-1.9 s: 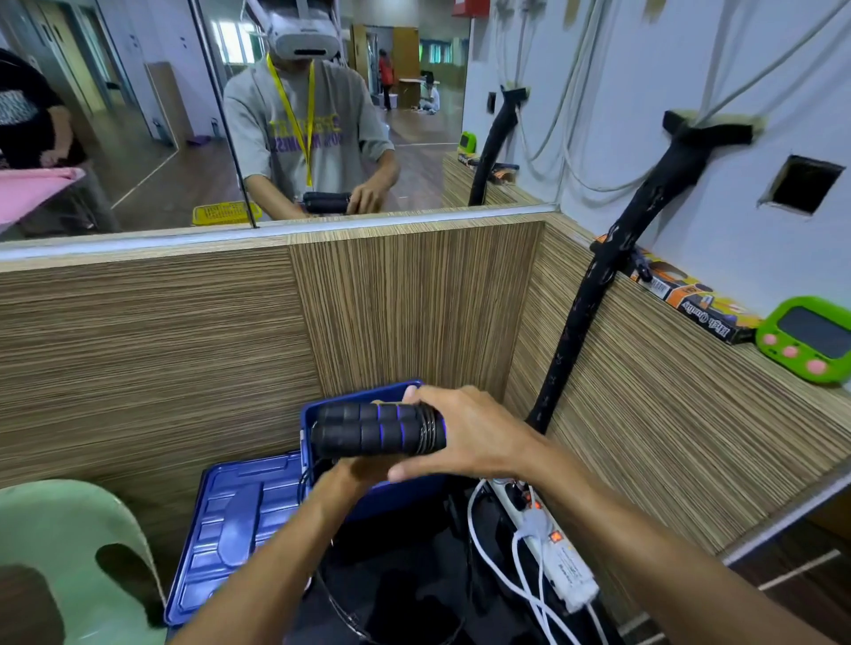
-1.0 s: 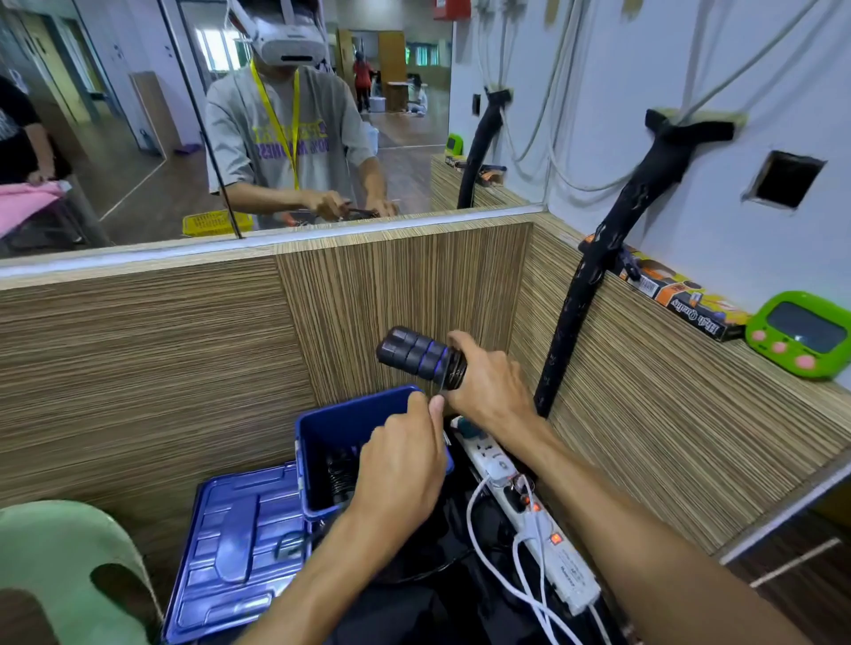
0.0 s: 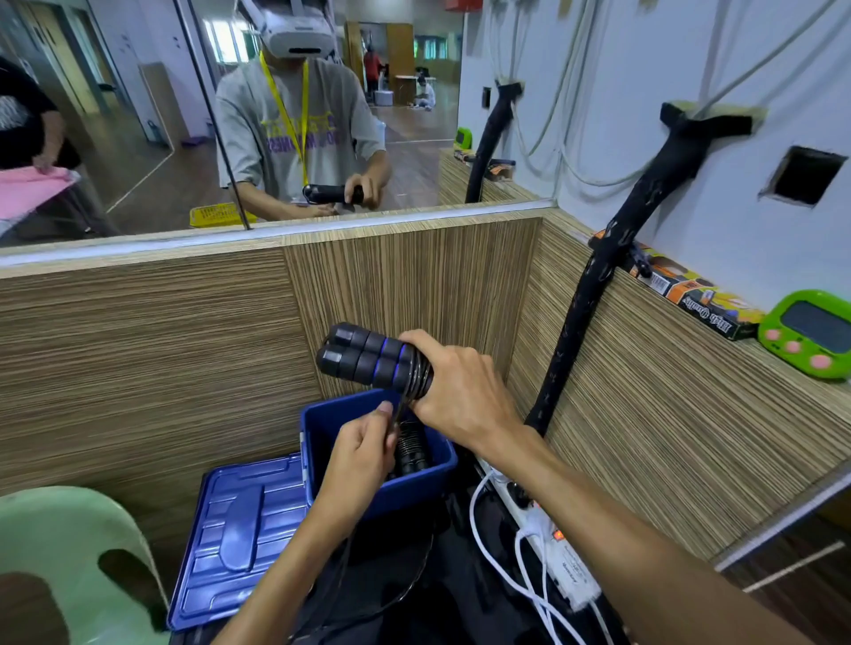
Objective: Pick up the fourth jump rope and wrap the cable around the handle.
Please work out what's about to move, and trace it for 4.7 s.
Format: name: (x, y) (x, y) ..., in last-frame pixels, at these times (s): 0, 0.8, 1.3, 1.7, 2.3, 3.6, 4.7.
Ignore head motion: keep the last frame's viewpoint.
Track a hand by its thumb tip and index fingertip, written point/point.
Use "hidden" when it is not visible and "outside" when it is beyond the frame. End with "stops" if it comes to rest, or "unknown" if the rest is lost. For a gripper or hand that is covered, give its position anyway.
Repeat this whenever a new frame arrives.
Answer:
black and blue jump rope: (392, 364) (404, 419) (389, 439) (419, 356) (375, 412) (431, 364) (414, 390)
left hand: (386, 402)/(383, 448) (413, 335)/(376, 385) (429, 314)/(409, 359) (401, 403)/(384, 457) (375, 428)/(363, 438) (453, 380)/(431, 422) (400, 398)/(411, 418)
right hand: (413, 386)/(398, 340) (413, 427)/(415, 392) (401, 442)/(410, 389) (429, 376)/(433, 352) (390, 440)/(380, 396) (434, 388)/(439, 328) (413, 424)/(416, 371)

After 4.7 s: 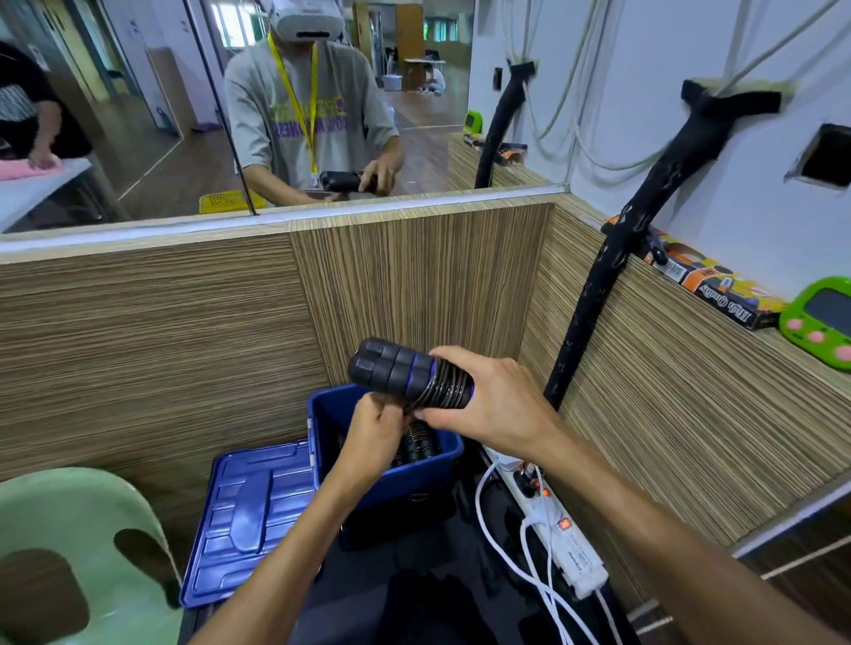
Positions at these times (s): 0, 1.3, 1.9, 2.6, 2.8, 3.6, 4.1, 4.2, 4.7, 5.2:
black and blue jump rope: (422, 378) (434, 361) (427, 367) (396, 391) (393, 402) (459, 357) (441, 349) (432, 347) (399, 399) (402, 458)
left hand: (407, 385)/(418, 405) (422, 371)/(423, 392) (395, 382)/(390, 424) (383, 400)/(386, 441) (390, 393)/(408, 399) (460, 376)/(437, 380) (414, 383)/(399, 419) (394, 386)/(385, 435) (390, 415)/(403, 424) (449, 346)/(389, 363)
right hand: (419, 411)/(423, 358) (417, 380)/(439, 335) (416, 391)/(433, 350) (383, 425)/(394, 367) (382, 443)/(387, 378) (441, 375)/(475, 349) (423, 371)/(453, 328) (415, 374)/(444, 327) (396, 447)/(403, 370) (401, 493)/(403, 407)

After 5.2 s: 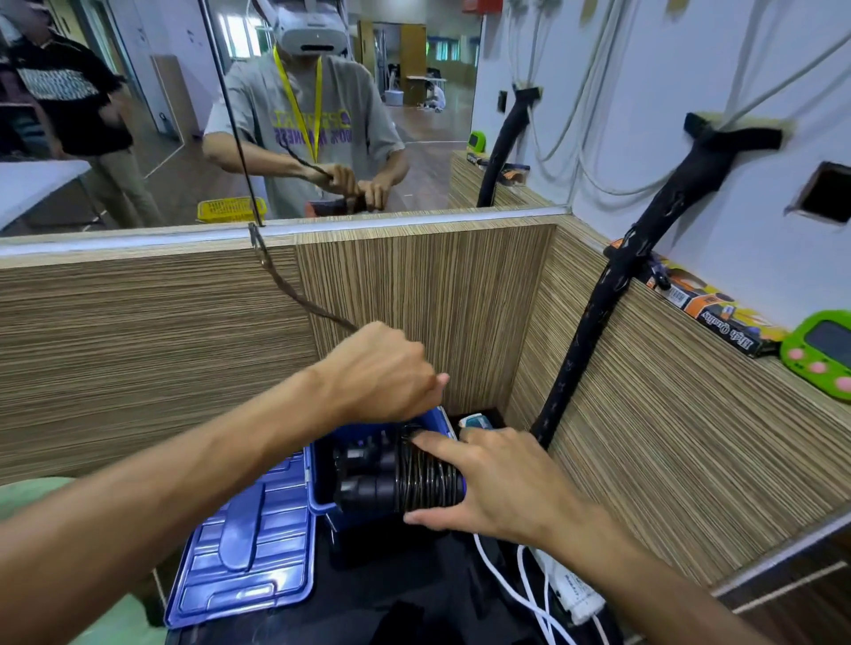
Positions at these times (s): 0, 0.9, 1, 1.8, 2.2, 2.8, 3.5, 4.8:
black and blue jump rope: (406, 479) (429, 380) (427, 375) (387, 422) (396, 417) (427, 337) (420, 359) (414, 366)
left hand: (455, 365)/(394, 381) (418, 384)/(417, 390) (391, 368)/(403, 392) (373, 427)/(368, 426) (417, 341)/(363, 357) (386, 362)/(402, 310) (392, 350)/(401, 327) (398, 358)/(394, 342)
right hand: (404, 516)/(406, 425) (415, 409)/(440, 355) (411, 405)/(437, 351) (384, 459)/(389, 379) (395, 451)/(401, 379) (413, 360)/(436, 312) (396, 383)/(405, 322) (387, 386)/(414, 324)

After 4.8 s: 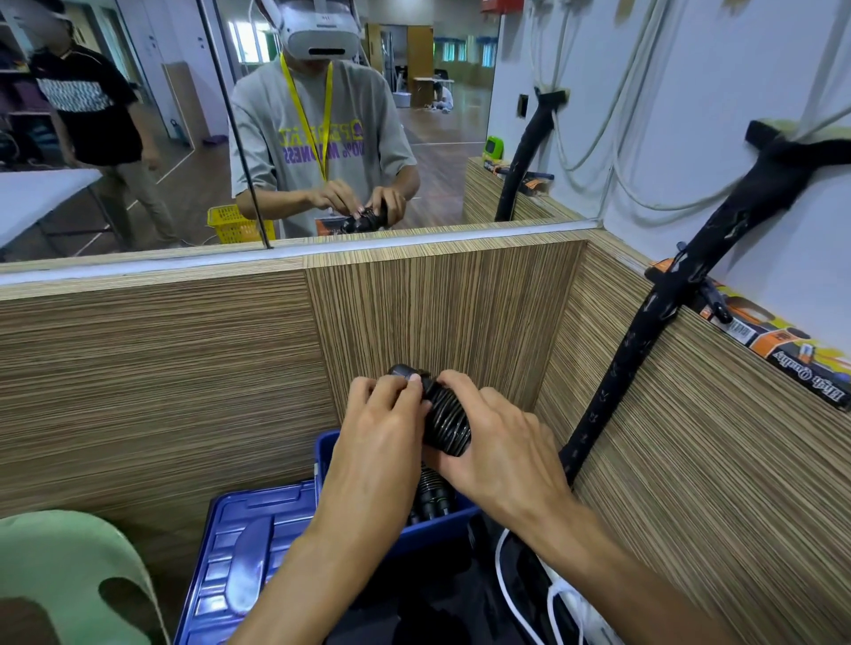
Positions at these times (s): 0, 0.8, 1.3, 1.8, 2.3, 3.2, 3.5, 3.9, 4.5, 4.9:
black and blue jump rope: (440, 414) (442, 431) (427, 437) (431, 437) (437, 435) (432, 439) (431, 444) (440, 441) (448, 450) (457, 429)
left hand: (422, 405)/(416, 384) (432, 399)/(437, 384) (420, 393)/(428, 384) (418, 420)/(420, 396) (421, 418)/(431, 390) (425, 413)/(415, 388) (422, 431)/(432, 419) (430, 425)/(431, 418) (447, 423)/(429, 422) (458, 419)/(438, 432)
right hand: (410, 439)/(439, 365) (422, 445)/(446, 378) (410, 455)/(442, 376) (406, 454)/(435, 378) (428, 449)/(444, 372) (419, 456)/(442, 377) (415, 461)/(437, 382) (422, 460)/(441, 379) (418, 471)/(454, 423) (430, 444)/(466, 422)

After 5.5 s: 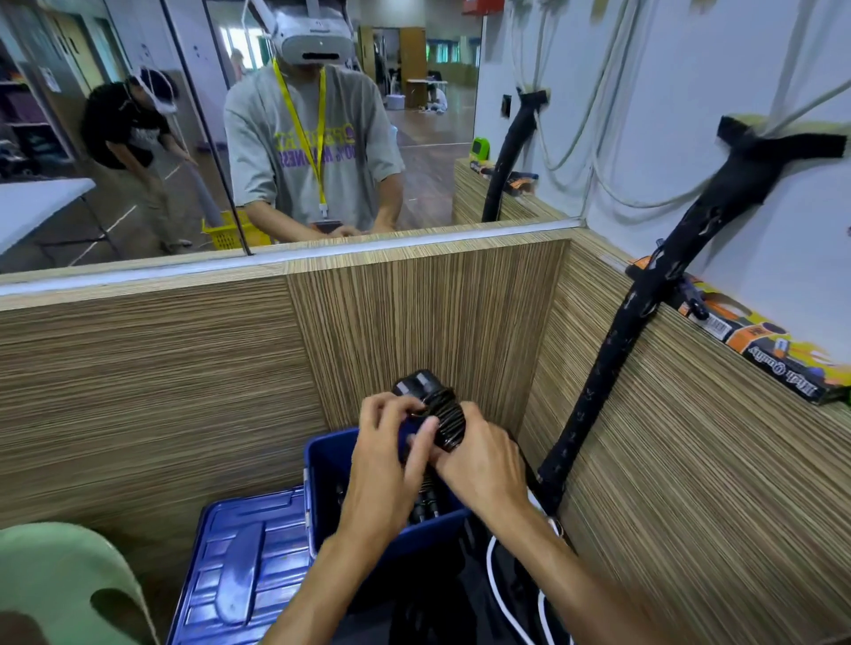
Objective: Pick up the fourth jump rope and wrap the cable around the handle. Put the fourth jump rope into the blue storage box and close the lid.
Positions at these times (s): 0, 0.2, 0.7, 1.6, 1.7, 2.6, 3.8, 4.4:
black and blue jump rope: (437, 412) (419, 418) (413, 429) (416, 436) (393, 425) (392, 486) stops
left hand: (433, 419)/(411, 400) (394, 384)/(407, 406) (387, 391)/(406, 394) (401, 401)/(394, 407) (403, 411)/(382, 395) (384, 468)/(376, 442) (386, 483)/(368, 450) (382, 483)/(368, 446)
right hand: (413, 433)/(450, 419) (397, 448)/(431, 410) (430, 383)/(414, 408) (430, 406)/(422, 401) (418, 414)/(421, 388) (395, 495)/(394, 448) (387, 507)/(385, 457) (387, 501)/(386, 448)

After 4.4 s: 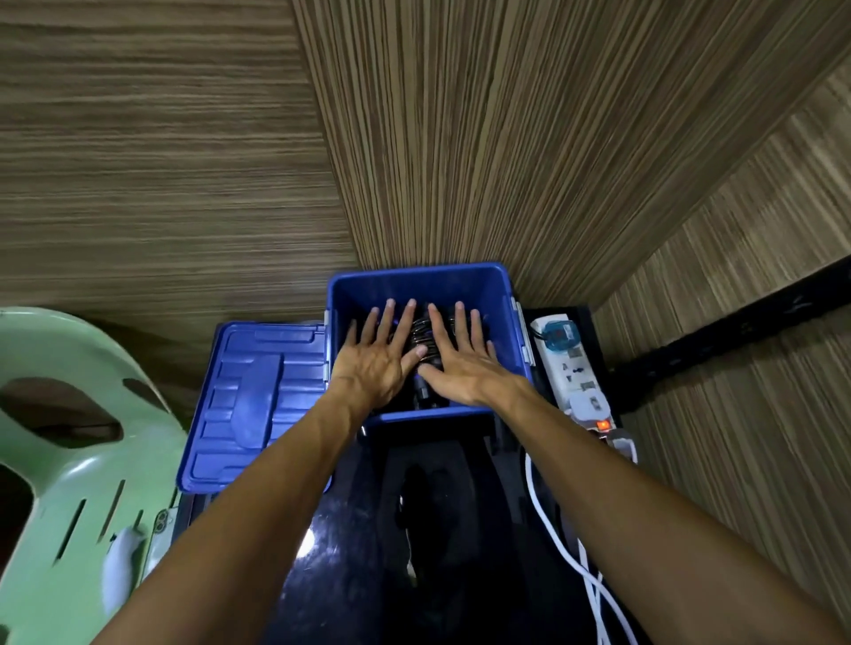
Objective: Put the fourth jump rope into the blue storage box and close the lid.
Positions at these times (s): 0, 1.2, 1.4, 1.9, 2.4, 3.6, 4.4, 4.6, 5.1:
blue plastic box lid: (257, 402) (257, 402) (261, 405) (169, 358) (402, 340) (429, 347) stops
left hand: (420, 349)/(408, 301) (218, 445)/(206, 418) (215, 445)/(195, 415) (88, 319)/(116, 350) (316, 309)/(290, 314) (390, 317)/(348, 280) (335, 321)/(338, 338) (358, 333)/(326, 318) (429, 340)/(391, 289)
right hand: (422, 370)/(431, 308) (234, 504)/(236, 422) (239, 494)/(238, 427) (191, 385)/(199, 351) (504, 300)/(495, 273) (483, 315)/(507, 275) stops

